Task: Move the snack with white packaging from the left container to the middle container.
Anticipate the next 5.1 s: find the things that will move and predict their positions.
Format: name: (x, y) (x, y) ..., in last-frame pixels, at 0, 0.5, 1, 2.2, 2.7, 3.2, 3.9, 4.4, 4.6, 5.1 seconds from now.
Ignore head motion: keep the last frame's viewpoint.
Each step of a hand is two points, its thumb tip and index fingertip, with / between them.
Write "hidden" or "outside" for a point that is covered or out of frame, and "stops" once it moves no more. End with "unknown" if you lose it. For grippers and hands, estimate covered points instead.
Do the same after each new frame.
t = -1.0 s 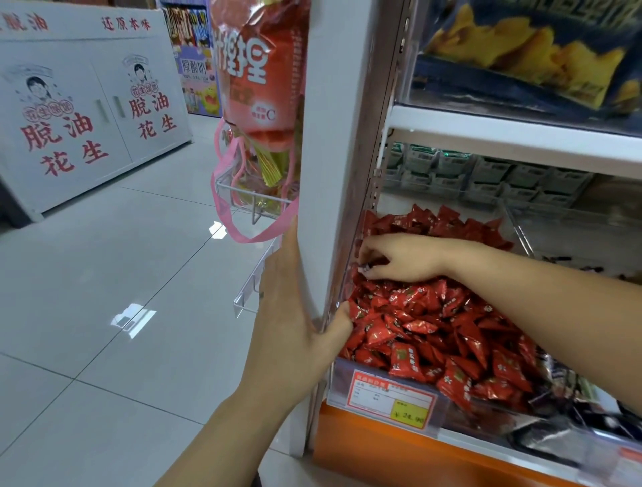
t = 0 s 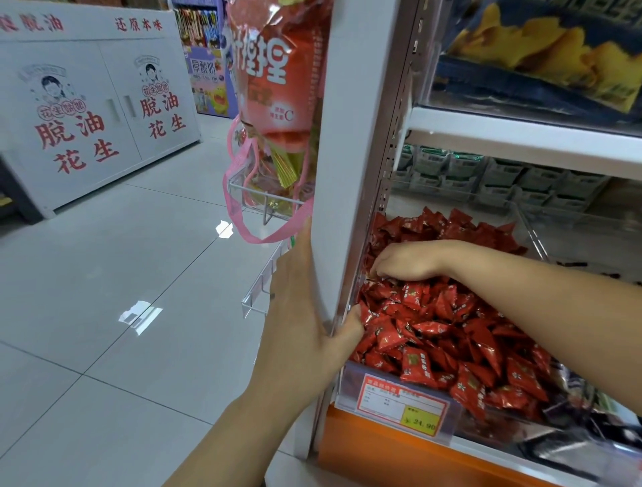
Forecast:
small white and dark blue wrapped snack: (381, 267) (383, 264) (401, 240) hidden hidden hidden hidden hidden hidden hidden
left hand: (362, 307)/(325, 211) (364, 309)/(324, 211) (363, 307)/(331, 212) (367, 308)/(309, 217) (365, 307)/(321, 215) (365, 309)/(320, 216) (370, 313)/(317, 211) (485, 348)/(505, 308) (495, 374)/(500, 317) (404, 325)/(412, 292)
right hand: (379, 267)/(388, 286) (367, 281)/(368, 269) (376, 249)/(383, 249) (371, 343)/(358, 326) (398, 283)/(381, 269) (365, 344)/(359, 338) (407, 280)/(389, 267) (516, 334)/(487, 301) (524, 373)/(494, 324) (515, 367)/(487, 322)

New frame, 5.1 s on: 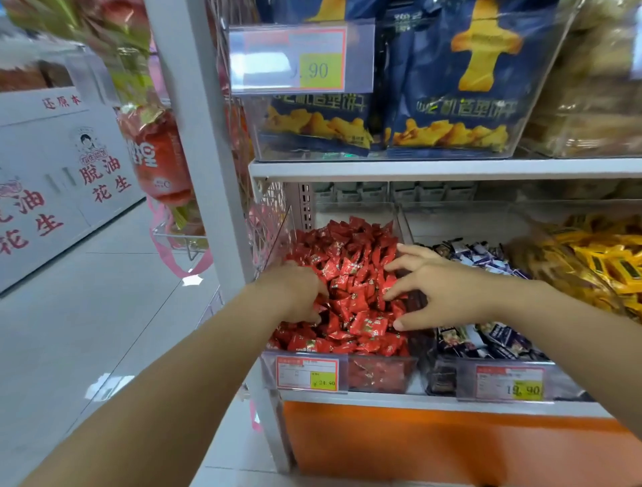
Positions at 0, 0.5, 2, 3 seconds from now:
left hand: (321, 315)/(329, 289) (363, 306)/(362, 276) (359, 336)/(357, 288) (366, 277)/(364, 247)
right hand: (387, 322)/(374, 296) (399, 290)/(386, 288) (409, 273)/(397, 274) (452, 285)/(444, 262)

